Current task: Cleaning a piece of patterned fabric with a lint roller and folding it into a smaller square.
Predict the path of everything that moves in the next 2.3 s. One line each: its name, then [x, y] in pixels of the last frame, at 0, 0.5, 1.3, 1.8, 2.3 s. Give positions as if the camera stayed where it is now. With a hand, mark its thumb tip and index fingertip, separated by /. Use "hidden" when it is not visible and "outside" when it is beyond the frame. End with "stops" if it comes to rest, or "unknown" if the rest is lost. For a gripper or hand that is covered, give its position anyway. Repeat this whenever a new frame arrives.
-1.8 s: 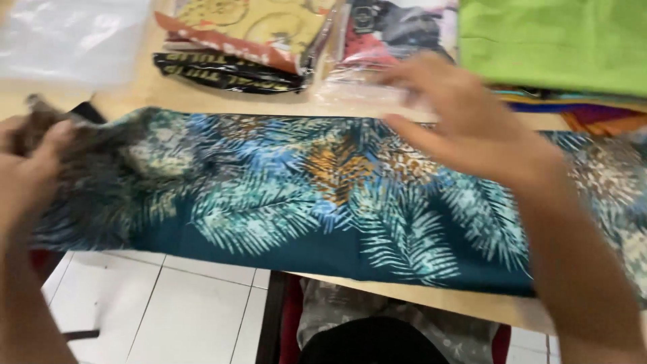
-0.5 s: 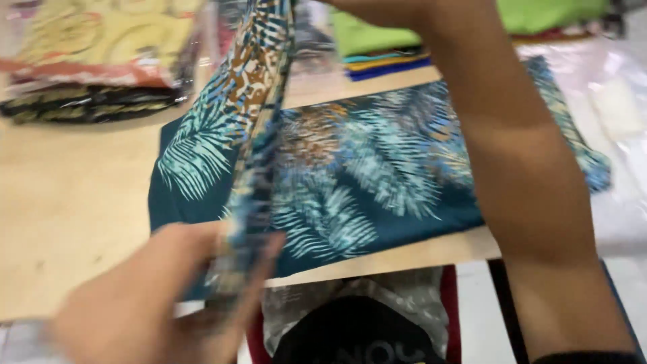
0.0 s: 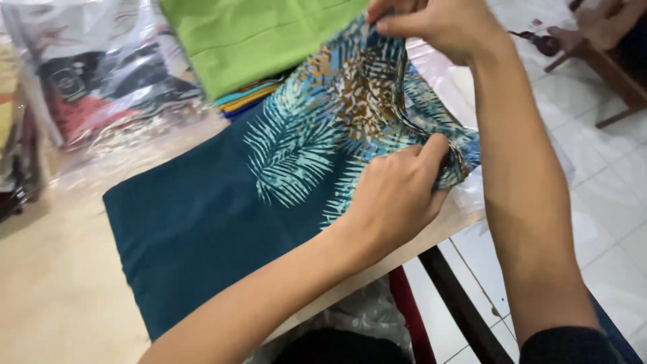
teal leaf-patterned fabric: [273, 187] [258, 197] [272, 201] [272, 201] [279, 207]
left hand: [441, 189]/[431, 163] [448, 185]/[436, 166] [444, 252]/[446, 239] [192, 318]/[150, 331] [181, 321]/[135, 293]
right hand: [375, 32]/[369, 19] [387, 82]/[379, 73] [376, 78]/[364, 59] [132, 173]/[139, 158] [73, 187]/[83, 186]

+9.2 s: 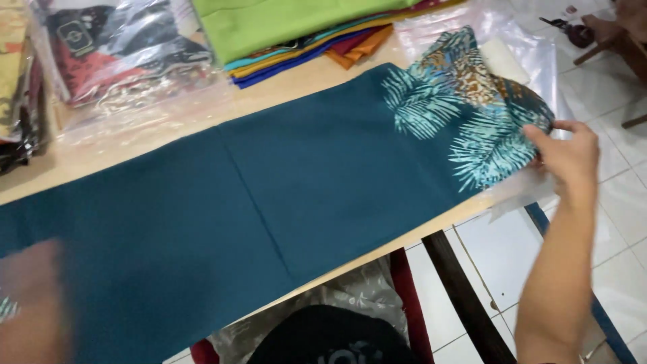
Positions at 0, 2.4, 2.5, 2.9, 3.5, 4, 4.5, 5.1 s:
white lint roller: [503, 62] [432, 106] [215, 218] [244, 177] [196, 271] [418, 158] [307, 240] outside
left hand: [135, 204]/[86, 185] [26, 294]/[5, 269] [27, 292]/[5, 267] [35, 289]/[9, 266] [28, 295]/[0, 267] [28, 295]/outside [27, 300]/[1, 266] [32, 299]/[4, 265]
right hand: [527, 130]/[550, 128] [460, 209]/[467, 206] [262, 271]/[294, 256] [264, 224]/[285, 214] [246, 324]/[273, 289] [420, 202]/[444, 204] [339, 286]/[359, 277] [612, 161]/[629, 138]

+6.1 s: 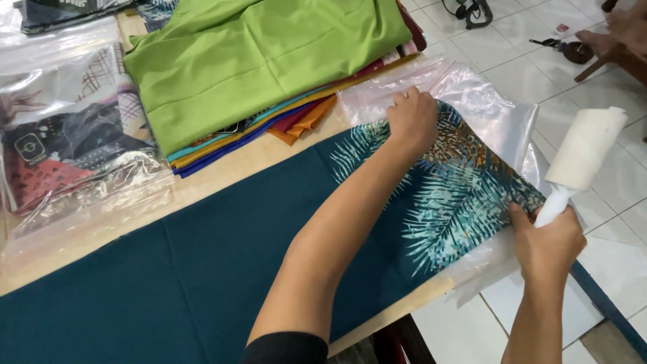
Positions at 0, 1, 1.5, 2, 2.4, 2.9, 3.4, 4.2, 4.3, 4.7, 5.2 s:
teal leaf-patterned fabric: [202, 283] [263, 283] [209, 312] [127, 357] [107, 350] [143, 324] [105, 345] [117, 335] [127, 330] [218, 305] [193, 317]
white lint roller: [578, 165] hidden hidden [231, 324] outside outside [227, 189] [224, 174] [241, 158] [356, 123] [375, 171]
left hand: [427, 126]/[419, 104] [552, 70]/[557, 79] unknown
right hand: [515, 204]/[538, 217] [629, 202]/[636, 191] unknown

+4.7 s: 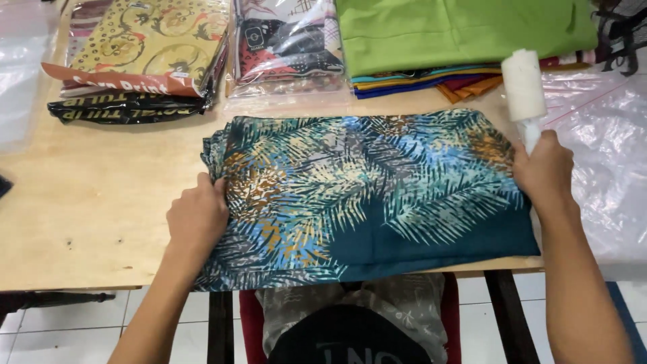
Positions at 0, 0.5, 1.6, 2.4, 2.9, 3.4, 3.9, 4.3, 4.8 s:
teal leaf-patterned fabric: [369, 197] [358, 194] [343, 183] [355, 176] stops
white lint roller: [526, 99] [532, 143] [541, 204] [511, 177] [436, 143] [380, 163] [521, 140] [405, 190] [417, 183]
left hand: [221, 182]/[206, 193] [265, 192]/[253, 150] [481, 120]/[459, 108] [372, 200]/[359, 149] [309, 203]/[297, 141] [308, 204]/[295, 139] [309, 205]/[294, 138] [305, 216]/[300, 148] [309, 214]/[312, 153]
right hand: [518, 143]/[538, 142] [523, 186]/[546, 192] [520, 238]/[538, 247] [498, 227]/[498, 234] [440, 181]/[455, 186] [395, 204]/[413, 204] [508, 176]/[523, 192] [418, 230]/[436, 233] [427, 234]/[447, 239]

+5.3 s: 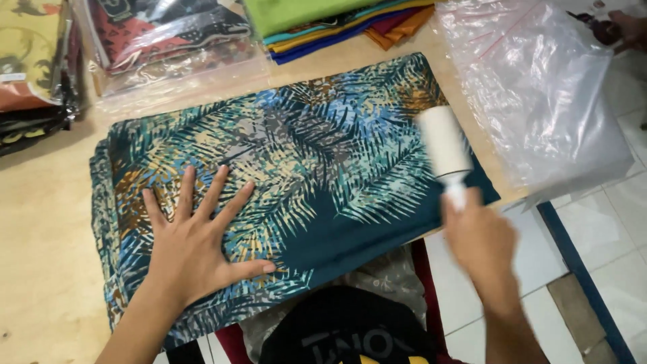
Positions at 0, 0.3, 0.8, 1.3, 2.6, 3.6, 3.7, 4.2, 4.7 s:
white lint roller: [446, 154] [412, 196] [518, 176] [489, 196] [335, 120] [288, 126] [291, 122] [180, 142] [276, 159]
left hand: [273, 271]/[254, 184] [271, 270]/[252, 183] [270, 271]/[250, 183] [268, 270]/[249, 183] [236, 172]/[206, 127] [314, 153]/[287, 170] [317, 161]/[298, 171] [200, 183]/[198, 189] [277, 203]/[255, 212]
right hand: [442, 203]/[460, 212] [427, 251]/[439, 246] [512, 225]/[520, 240] [491, 247]/[505, 254] [356, 160]/[375, 162] [332, 116]/[342, 124] [329, 90]/[340, 84] [314, 102]/[312, 74] [313, 99]/[312, 71]

